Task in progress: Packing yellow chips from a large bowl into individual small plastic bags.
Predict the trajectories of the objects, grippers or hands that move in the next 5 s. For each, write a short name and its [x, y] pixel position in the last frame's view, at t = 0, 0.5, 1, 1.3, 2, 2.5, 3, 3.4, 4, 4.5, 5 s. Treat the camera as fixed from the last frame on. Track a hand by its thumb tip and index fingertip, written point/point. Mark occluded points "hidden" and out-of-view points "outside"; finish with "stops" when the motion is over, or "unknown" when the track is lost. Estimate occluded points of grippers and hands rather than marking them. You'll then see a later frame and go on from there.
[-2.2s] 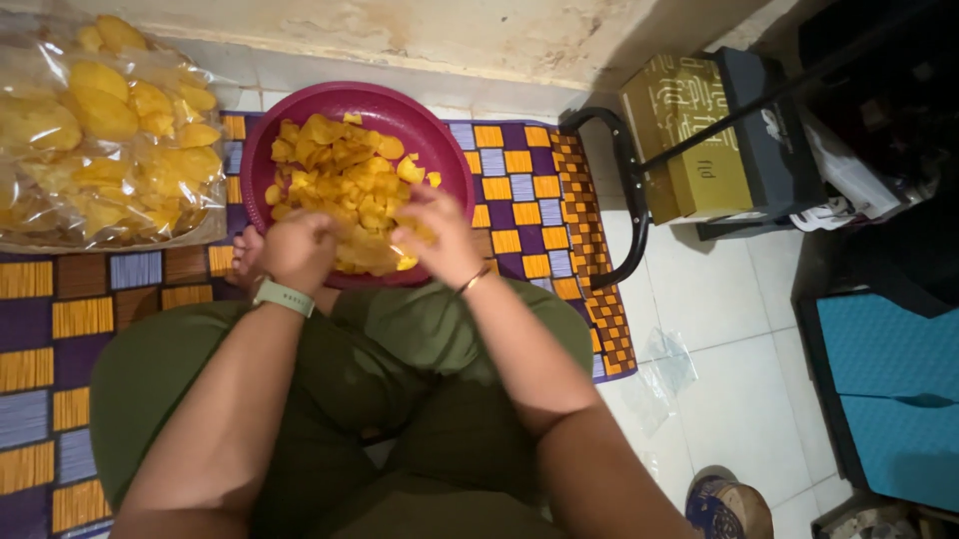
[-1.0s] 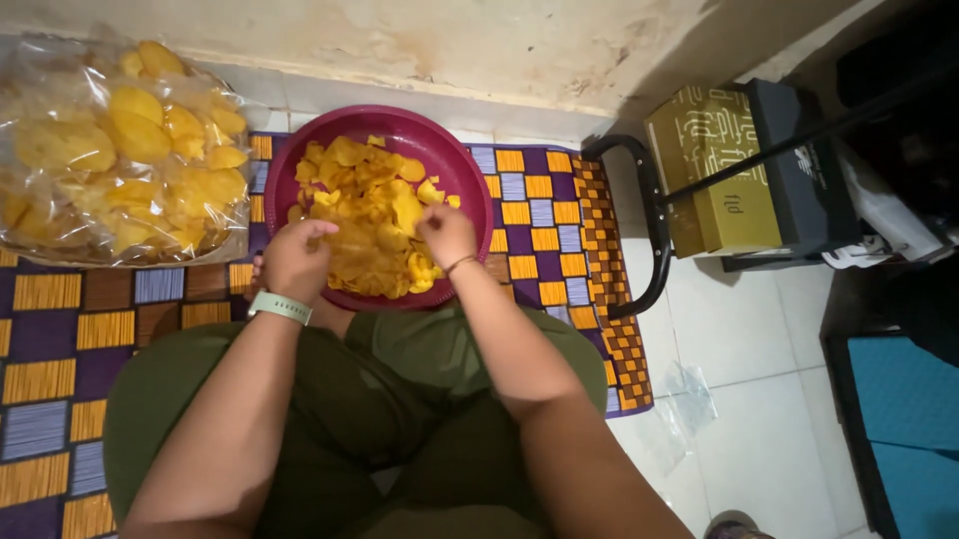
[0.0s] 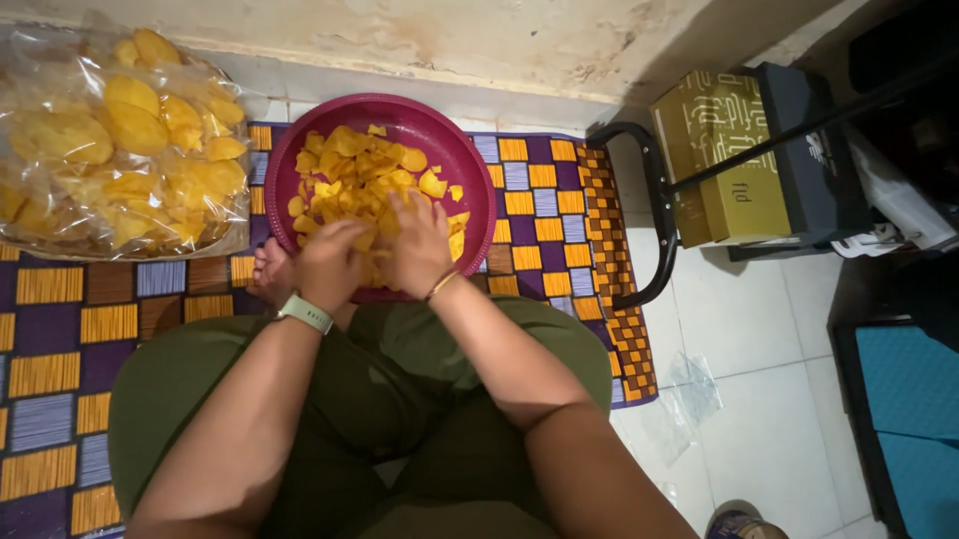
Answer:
small clear plastic bag: [369, 244] [350, 235] [350, 232] [351, 232] [353, 231] [358, 232] [359, 231] [351, 223] [354, 223] [364, 228] [362, 228]
left hand: [353, 247]/[366, 224] [317, 233]/[322, 206] [316, 236]/[320, 206] [314, 236]/[320, 207] [319, 234]/[325, 205] [326, 235]/[329, 209] [331, 238]/[334, 212] [339, 246]/[345, 217] [340, 244]/[346, 215] [335, 239]/[339, 208] [331, 237]/[335, 210]
right hand: [374, 251]/[382, 239] [386, 282]/[402, 241] [413, 242]/[428, 228] [393, 227]/[418, 235] [405, 249]/[416, 232] [406, 244]/[413, 230] [393, 198]/[404, 199] [365, 233]/[361, 213] [365, 235]/[368, 223] [430, 206]/[437, 204] [385, 270]/[395, 243]

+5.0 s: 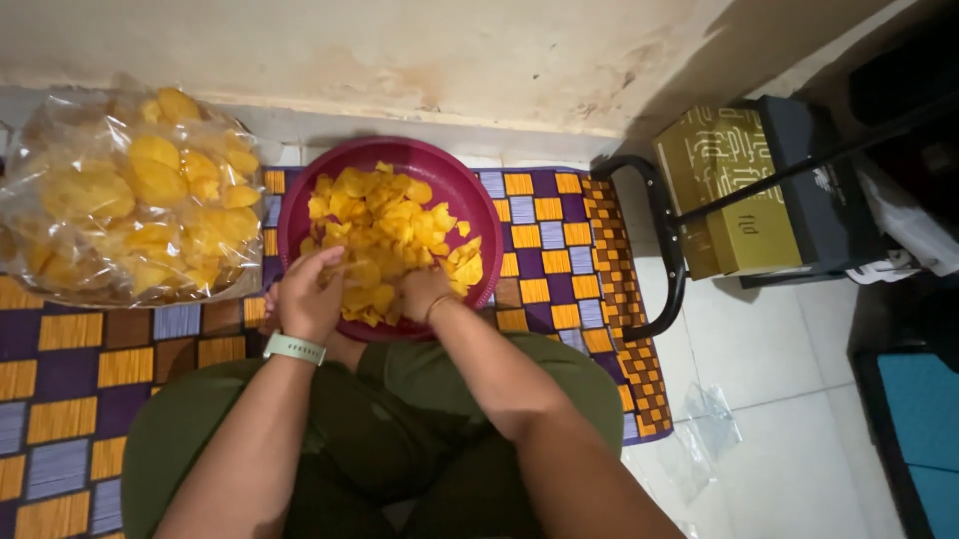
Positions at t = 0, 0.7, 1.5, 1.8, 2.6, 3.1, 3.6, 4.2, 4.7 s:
small clear plastic bag: [369, 269] [364, 264] [366, 267] [366, 266] [366, 265] [368, 264] [362, 266] [361, 263] [367, 238]
left hand: [339, 279]/[343, 253] [335, 274]/[338, 247] [337, 275]/[340, 246] [336, 274]/[339, 245] [338, 274]/[339, 246] [337, 275]/[337, 244] [351, 273]/[350, 246] [347, 274]/[353, 245] [333, 254]/[328, 238]
right hand: [392, 306]/[402, 279] [378, 308]/[384, 299] [400, 296]/[403, 292] [398, 304]/[403, 298] [399, 300]/[407, 299] [402, 290]/[408, 290] [364, 253]/[363, 239] [352, 274]/[366, 264] [398, 243]/[393, 239]

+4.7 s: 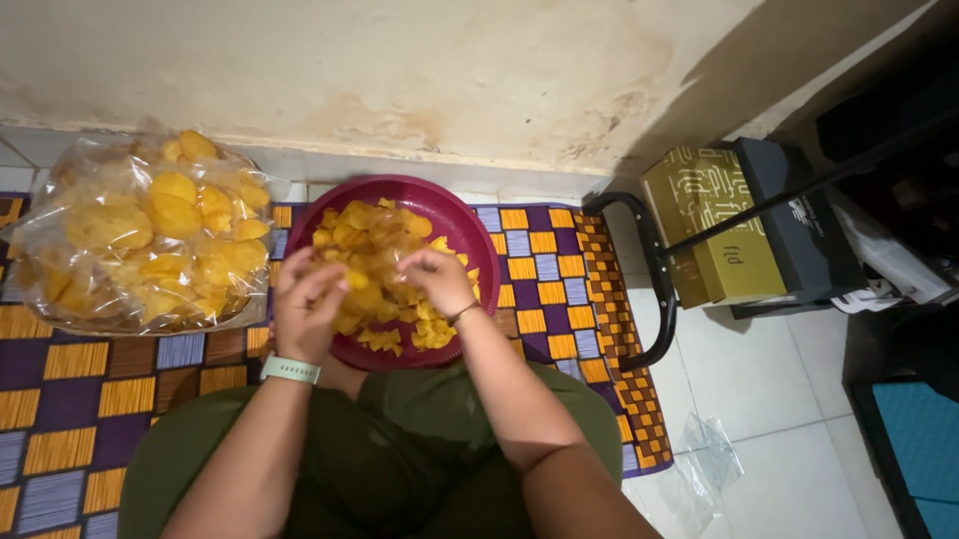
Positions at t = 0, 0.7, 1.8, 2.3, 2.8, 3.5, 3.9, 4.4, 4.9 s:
small clear plastic bag: [375, 266] [360, 253] [349, 258] [361, 273] [364, 281] [354, 247] [354, 248] [348, 265] [350, 269]
large oval yellow chip: [357, 280] [324, 295] [326, 299] [342, 308] [351, 314] [322, 292] [321, 292] [326, 296] [337, 305]
small yellow chip: hidden hidden hidden hidden hidden hidden hidden [429, 230] [409, 243]
left hand: [343, 281]/[339, 266] [309, 264]/[315, 246] [314, 269]/[319, 252] [340, 276]/[346, 257] [355, 280]/[362, 261] [310, 262]/[320, 248] [307, 264]/[313, 250] [316, 266]/[321, 253] [333, 271]/[335, 256]
right hand: [404, 272]/[399, 267] [431, 242]/[426, 247] [444, 248]/[437, 237] [446, 250]/[439, 239] [415, 273]/[409, 264] [443, 255]/[439, 246] [415, 291]/[413, 271] [431, 234]/[438, 229] [405, 252]/[416, 242]

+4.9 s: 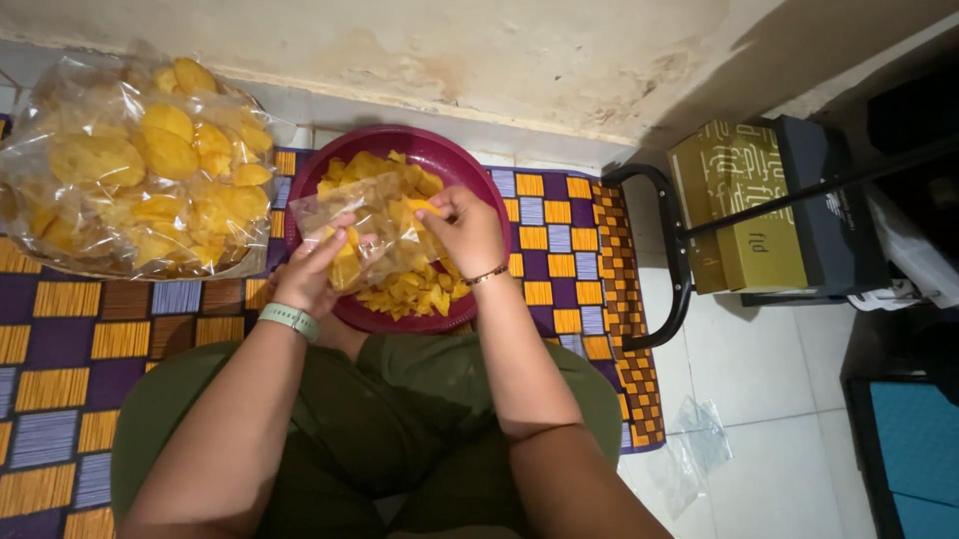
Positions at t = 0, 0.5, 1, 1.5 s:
small clear plastic bag: [360, 229] [354, 231] [350, 228] [343, 216]
large oval yellow chip: [343, 266] [347, 270] [344, 270] [324, 254]
small yellow chip: [424, 207] [364, 229] [359, 230] [350, 231]
left hand: [341, 230]/[344, 214] [343, 231]/[347, 221] [340, 233]/[343, 220] [311, 221]/[314, 208]
right hand: [419, 216]/[431, 206] [408, 216]/[404, 214] [393, 240]/[387, 235] [410, 279]/[418, 265]

